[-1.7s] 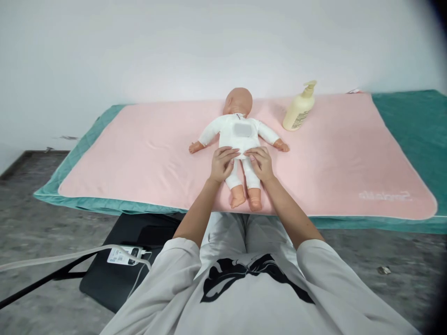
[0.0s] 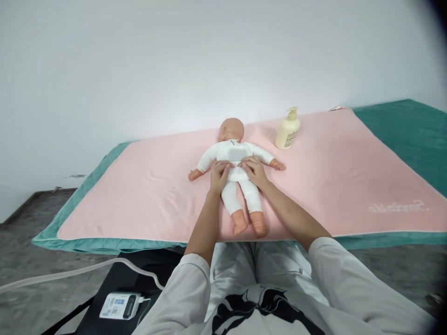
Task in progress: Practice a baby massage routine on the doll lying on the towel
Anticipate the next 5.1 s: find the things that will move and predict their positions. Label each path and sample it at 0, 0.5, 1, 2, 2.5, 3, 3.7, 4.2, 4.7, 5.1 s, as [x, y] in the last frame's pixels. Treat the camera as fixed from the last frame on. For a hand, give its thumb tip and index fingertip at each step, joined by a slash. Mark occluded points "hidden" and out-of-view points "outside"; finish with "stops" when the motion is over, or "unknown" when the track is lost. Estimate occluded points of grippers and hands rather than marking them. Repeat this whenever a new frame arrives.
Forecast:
left hand: [229, 165]/[233, 168] [234, 159]/[234, 168] [233, 154]/[233, 151] [230, 152]/[233, 149] [231, 152]/[234, 150] [228, 161]/[232, 168] [235, 169]/[234, 178] [231, 164]/[235, 169] stops
right hand: [243, 164]/[237, 168] [237, 160]/[239, 168] [240, 150]/[235, 152] [237, 148]/[232, 149] [236, 149]/[232, 151] [247, 158]/[239, 159] [242, 169]/[239, 177] [245, 164]/[239, 169] [245, 164]/[239, 167] [243, 165]/[237, 167]

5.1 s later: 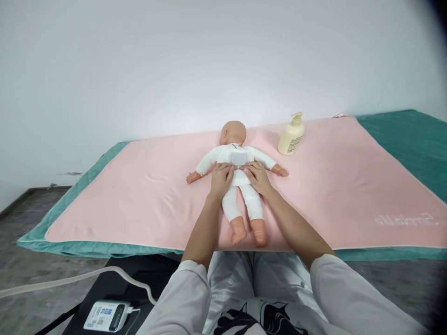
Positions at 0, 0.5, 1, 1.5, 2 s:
left hand: [233, 167]/[238, 170] [230, 162]/[235, 166] [233, 153]/[236, 155] [232, 153]/[235, 158] [233, 154]/[236, 151]
right hand: [245, 169]/[239, 171] [246, 166]/[240, 168] [241, 156]/[236, 152] [240, 155]/[235, 155] [238, 156]/[233, 150]

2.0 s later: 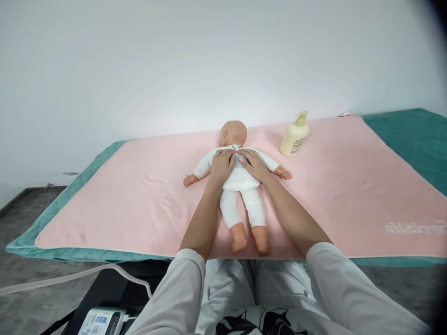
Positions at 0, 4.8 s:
baby doll with white cloth body: [238, 170] [266, 231]
left hand: [234, 155]/[237, 153] [291, 228]/[243, 183]

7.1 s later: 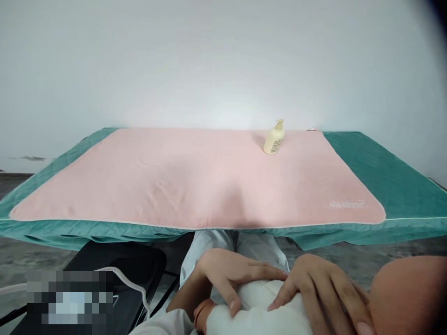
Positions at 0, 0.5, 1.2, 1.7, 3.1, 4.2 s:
baby doll with white cloth body: [286, 312] [284, 306] stops
right hand: [376, 312]/[356, 274] [357, 318]/[371, 316] [351, 326]/[370, 329] [352, 325]/outside [352, 328]/[367, 331] [356, 330]/outside

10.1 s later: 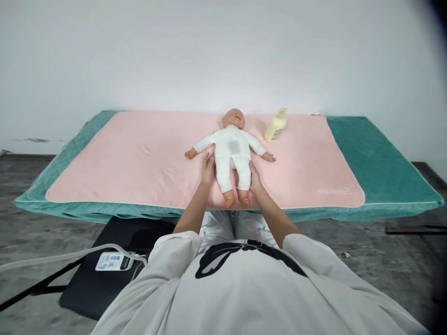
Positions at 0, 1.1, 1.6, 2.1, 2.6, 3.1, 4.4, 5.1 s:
left hand: [212, 156]/[212, 152] [228, 105]/[227, 110] [225, 110]/[222, 111] stops

